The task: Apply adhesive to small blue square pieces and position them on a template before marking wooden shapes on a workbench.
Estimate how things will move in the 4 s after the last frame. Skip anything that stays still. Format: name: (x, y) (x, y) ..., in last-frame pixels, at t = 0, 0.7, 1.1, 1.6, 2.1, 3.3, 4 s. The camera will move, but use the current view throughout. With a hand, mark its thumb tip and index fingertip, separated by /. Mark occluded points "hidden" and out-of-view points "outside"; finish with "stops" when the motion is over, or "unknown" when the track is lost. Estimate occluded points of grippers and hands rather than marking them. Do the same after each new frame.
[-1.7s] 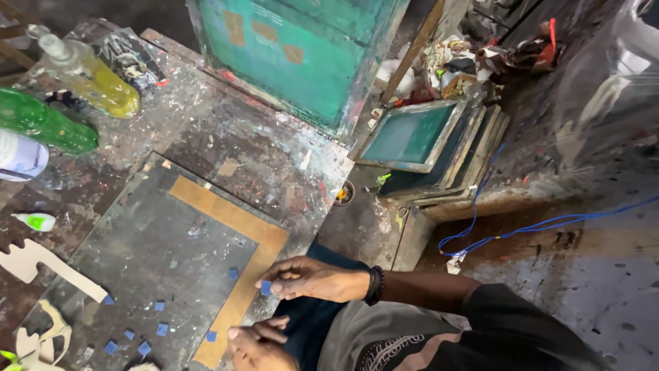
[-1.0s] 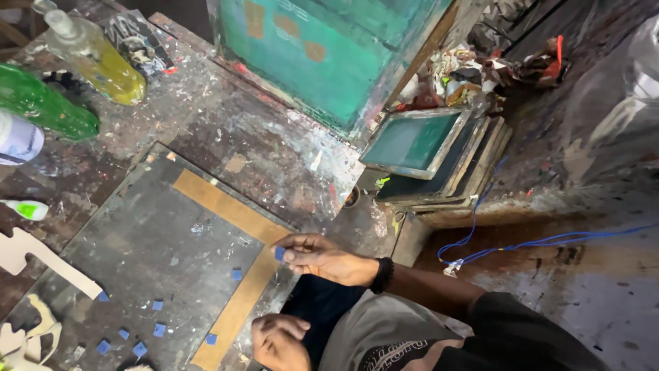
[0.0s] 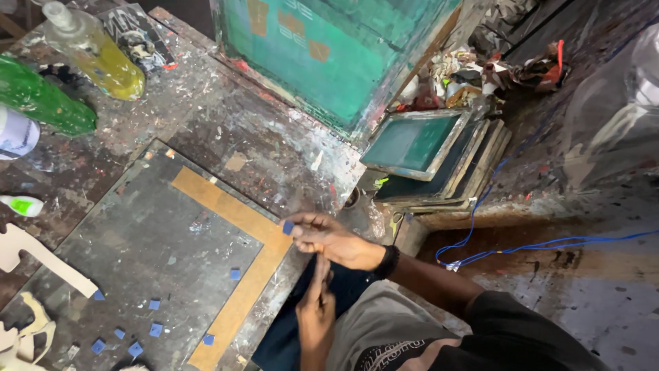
small blue square piece: (288, 227) (345, 213) (329, 263) (315, 281) (297, 285) (320, 321) (270, 330)
left hand: (327, 288)/(323, 260) (342, 264)/(337, 254) (310, 283)/(285, 281) (301, 309)/(263, 317) (294, 308)/(240, 327) (319, 338)/(275, 330) (274, 342)/(235, 359)
right hand: (298, 232)/(285, 223) (345, 219)/(335, 212) (324, 267)/(319, 260) (315, 284)/(306, 279) (336, 203)/(350, 218) (318, 279)/(328, 287) (318, 294)/(318, 295)

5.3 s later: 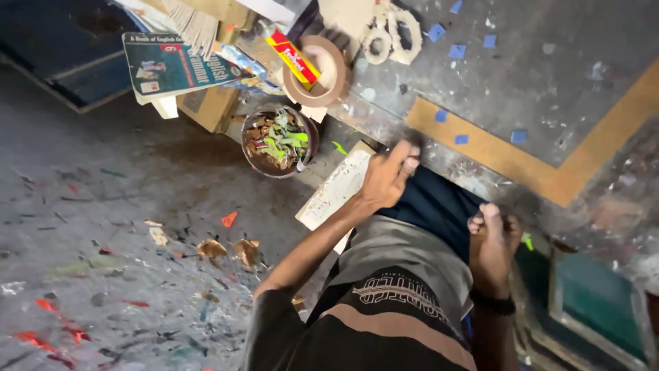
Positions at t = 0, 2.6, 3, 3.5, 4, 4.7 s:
beige cutout with long stem: hidden outside (504, 156) (587, 206) outside (626, 129)
left hand: (416, 158)/(414, 152) outside (470, 117)/(523, 134) (594, 174)/(651, 191) (525, 124)/(553, 94) (538, 150)/(570, 108)
right hand: (493, 209)/(488, 212) (495, 205)/(485, 203) (567, 242)/(563, 230) (525, 242)/(518, 234) outside (591, 164)/(625, 149)

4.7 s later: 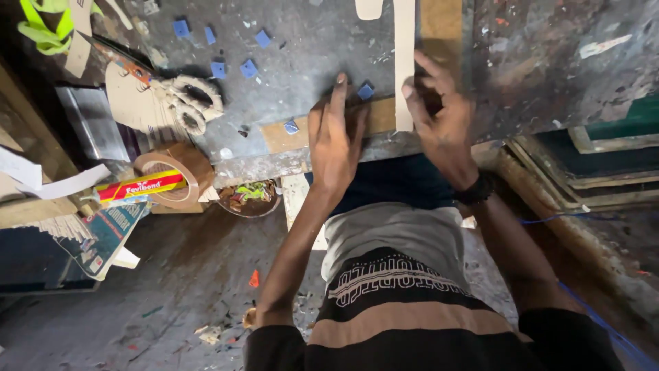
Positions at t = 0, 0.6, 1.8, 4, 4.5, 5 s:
beige cutout with long stem: (404, 41) (411, 30) (412, 14) hidden hidden hidden
left hand: (364, 111)/(340, 77) (366, 104)/(343, 70) (411, 94)/(410, 55) unknown
right hand: (408, 87)/(419, 54) (405, 114)/(428, 70) (418, 122)/(429, 86) (409, 117)/(404, 109) (405, 114)/(401, 103) (419, 104)/(420, 88)

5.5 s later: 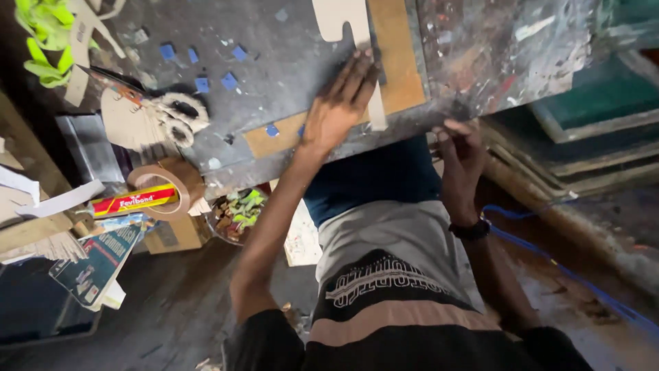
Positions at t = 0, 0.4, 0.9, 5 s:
beige cutout with long stem: (358, 36) (365, 51) (360, 60) hidden
left hand: (355, 92)/(373, 69) (327, 97)/(363, 54) (327, 120)/(324, 95) outside
right hand: (440, 138)/(445, 126) (433, 137)/(437, 125) (370, 137)/(387, 109) (374, 137)/(367, 119)

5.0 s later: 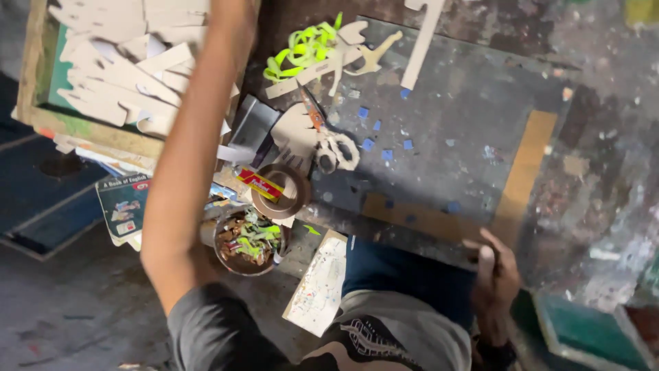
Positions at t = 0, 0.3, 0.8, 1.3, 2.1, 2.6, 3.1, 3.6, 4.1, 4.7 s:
beige cutout with long stem: hidden (513, 248) (529, 268) (523, 246) (531, 156) (544, 154) stops
beige cutout with long stem: hidden hidden (548, 237) (559, 232) hidden hidden (414, 68) (428, 75) stops
left hand: outside (471, 257)/(473, 253) (474, 299)/(478, 288) (465, 292)/(472, 277) (401, 57)/(423, 46) (408, 51)/(406, 48) (384, 85)/(413, 73) (374, 168)/(383, 160) (405, 276)/(409, 270) (432, 287)/(436, 278)
right hand: (487, 247)/(485, 232) (547, 254)/(508, 206) (572, 255)/(508, 216) (550, 236)/(512, 207) (541, 135)/(562, 119) (557, 169)/(573, 147) (535, 214)/(545, 198) (535, 249)/(535, 236) (385, 365)/outside outside

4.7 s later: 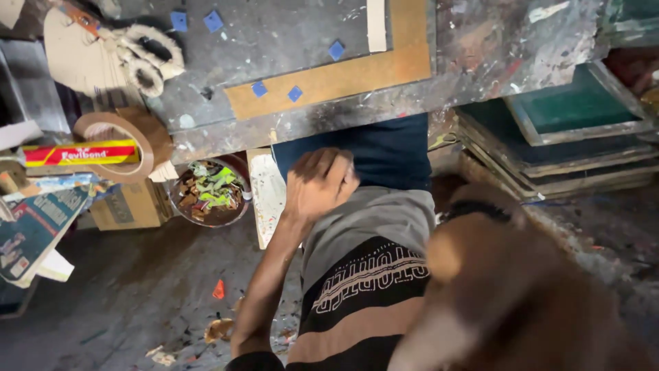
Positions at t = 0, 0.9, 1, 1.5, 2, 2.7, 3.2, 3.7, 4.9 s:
small blue square piece: (337, 49) (337, 49) (337, 49) (337, 49) (337, 49) (337, 49) (337, 49) (337, 49) (400, 79)
beige cutout with long stem: (376, 21) outside outside outside outside outside outside outside outside
left hand: (351, 167)/(349, 157) (399, 30)/outside (401, 28)/outside (380, 19)/outside (395, 2)/outside (393, 16)/outside (389, 34)/outside (385, 40)/outside (386, 42)/outside
right hand: (621, 35)/(590, 22) (468, 62)/(467, 51) (456, 56)/(455, 42) (406, 41)/(400, 11) (394, 49)/(395, 19) (397, 49)/(396, 22) (396, 55)/(396, 41) (383, 58)/(384, 41) (400, 93)/(407, 74)

